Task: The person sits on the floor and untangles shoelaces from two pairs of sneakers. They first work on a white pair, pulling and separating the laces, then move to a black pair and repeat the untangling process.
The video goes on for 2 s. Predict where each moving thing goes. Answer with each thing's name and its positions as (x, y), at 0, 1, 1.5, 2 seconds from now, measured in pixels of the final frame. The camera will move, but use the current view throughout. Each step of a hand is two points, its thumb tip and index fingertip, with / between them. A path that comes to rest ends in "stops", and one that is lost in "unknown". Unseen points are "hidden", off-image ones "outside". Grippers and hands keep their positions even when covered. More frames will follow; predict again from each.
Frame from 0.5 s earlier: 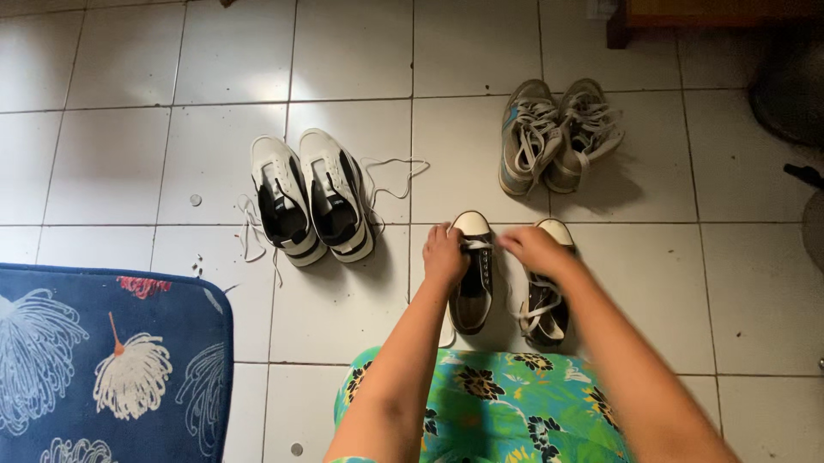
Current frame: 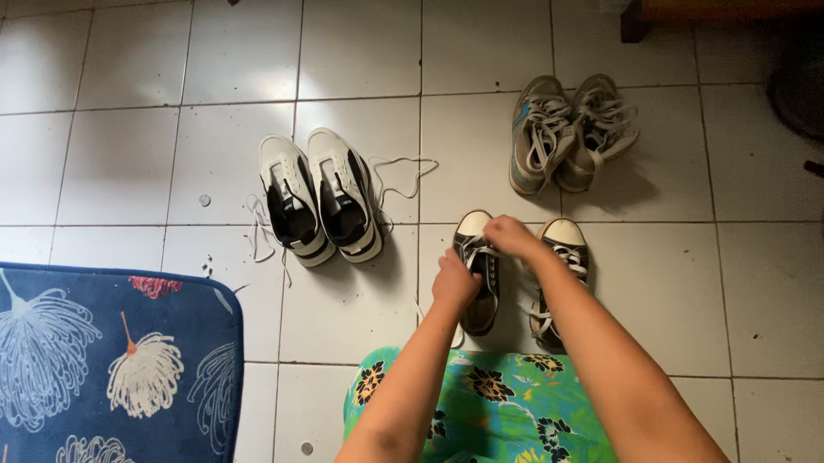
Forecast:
white shoelace: (479, 244) (539, 168) (601, 105) (619, 61)
left hand: (478, 275)/(453, 255) (469, 270)/(444, 252) (476, 277)/(463, 261) (446, 181)/(359, 128)
right hand: (484, 231)/(486, 237) (593, 102)/(587, 104) outside outside

